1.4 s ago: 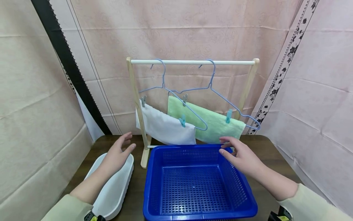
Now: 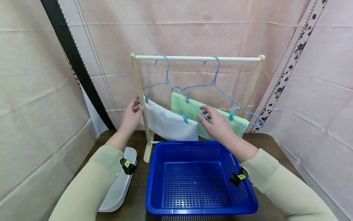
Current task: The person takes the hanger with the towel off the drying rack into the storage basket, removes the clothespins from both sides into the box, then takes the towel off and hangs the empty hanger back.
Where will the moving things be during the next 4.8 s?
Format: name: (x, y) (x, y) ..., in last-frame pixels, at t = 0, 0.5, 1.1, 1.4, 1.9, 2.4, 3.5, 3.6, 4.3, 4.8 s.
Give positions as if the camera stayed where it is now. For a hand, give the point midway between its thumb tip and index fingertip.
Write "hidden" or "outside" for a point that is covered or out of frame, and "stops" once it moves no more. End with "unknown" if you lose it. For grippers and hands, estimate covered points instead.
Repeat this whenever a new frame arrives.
blue wire hanger: (168, 84) (168, 84) (168, 84) (168, 84) (170, 84) (175, 79) (195, 72) (197, 73) (207, 90) (208, 102)
white towel: (169, 124) (170, 124) (170, 124) (171, 124) (173, 124) (175, 120) (187, 121) (188, 123) (195, 140) (197, 152)
gray clothespin: (147, 97) (147, 97) (147, 97) (147, 98) (149, 99) (151, 95) (161, 89) (162, 90) (165, 107) (166, 117)
teal clothespin: (185, 118) (185, 118) (187, 116) (187, 116) (190, 115) (195, 112) (213, 112) (215, 114) (227, 133) (231, 144)
right hand: (197, 111) (194, 109) (194, 107) (193, 106) (196, 105) (202, 102) (225, 102) (227, 103) (242, 122) (246, 134)

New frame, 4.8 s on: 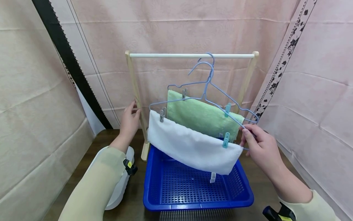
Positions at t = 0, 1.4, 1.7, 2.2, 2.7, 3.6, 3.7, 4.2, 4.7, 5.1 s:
blue wire hanger: (204, 99) (206, 109) (204, 114) (203, 117) (201, 118) stops
white towel: (193, 148) (199, 156) (199, 160) (199, 161) stops
gray clothespin: (162, 115) (165, 126) (163, 134) (162, 137) (160, 138) (162, 139) (162, 140) (162, 142) stops
teal clothespin: (226, 140) (233, 145) stops
left hand: (137, 104) (146, 125) (153, 133) (157, 138) (159, 138) (161, 137) (161, 138) (161, 141) stops
right hand: (241, 130) (246, 136) (245, 137) (244, 136) stops

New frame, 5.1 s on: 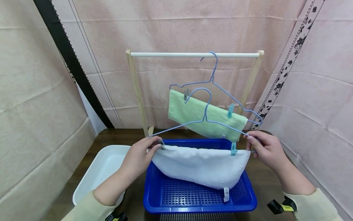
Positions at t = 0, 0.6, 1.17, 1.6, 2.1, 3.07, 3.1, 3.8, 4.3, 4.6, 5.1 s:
gray clothespin: (162, 144) (160, 145) (159, 144) (158, 144) (156, 143) (147, 145) (146, 145) (136, 146) (128, 145) (124, 143) (122, 145)
left hand: (160, 144) (157, 143) (155, 142) (153, 142) (150, 141) (141, 142) (141, 142) (132, 143) (125, 141) (122, 141) (122, 144)

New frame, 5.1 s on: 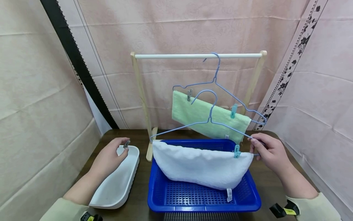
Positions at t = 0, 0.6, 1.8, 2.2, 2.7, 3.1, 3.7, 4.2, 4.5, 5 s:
gray clothespin: (126, 145) (125, 152) (120, 154) (122, 155) (125, 156) (125, 156) (126, 157) (126, 156) (121, 158) (121, 158)
left hand: (127, 144) (126, 154) (121, 158) (122, 159) (122, 159) (123, 159) (125, 158) (125, 159) (124, 158) (124, 156)

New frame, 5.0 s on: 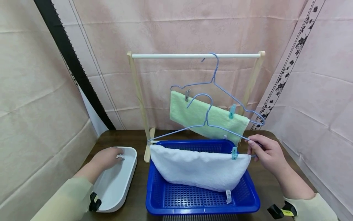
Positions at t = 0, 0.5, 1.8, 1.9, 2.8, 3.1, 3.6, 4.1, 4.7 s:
white towel: (201, 169) (201, 169) (199, 168) (199, 168) (199, 169) (199, 169) (199, 170) (201, 172) (204, 176)
left hand: (121, 158) (122, 159) (141, 166) (143, 166) (163, 168) (172, 167) (186, 163) (199, 159) (209, 158)

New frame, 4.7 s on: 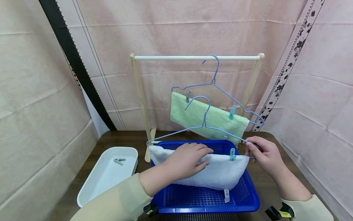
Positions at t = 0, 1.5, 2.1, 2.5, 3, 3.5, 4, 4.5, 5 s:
left hand: (210, 158) (234, 156) (233, 155) (233, 156) (232, 158) (229, 160) (229, 158) stops

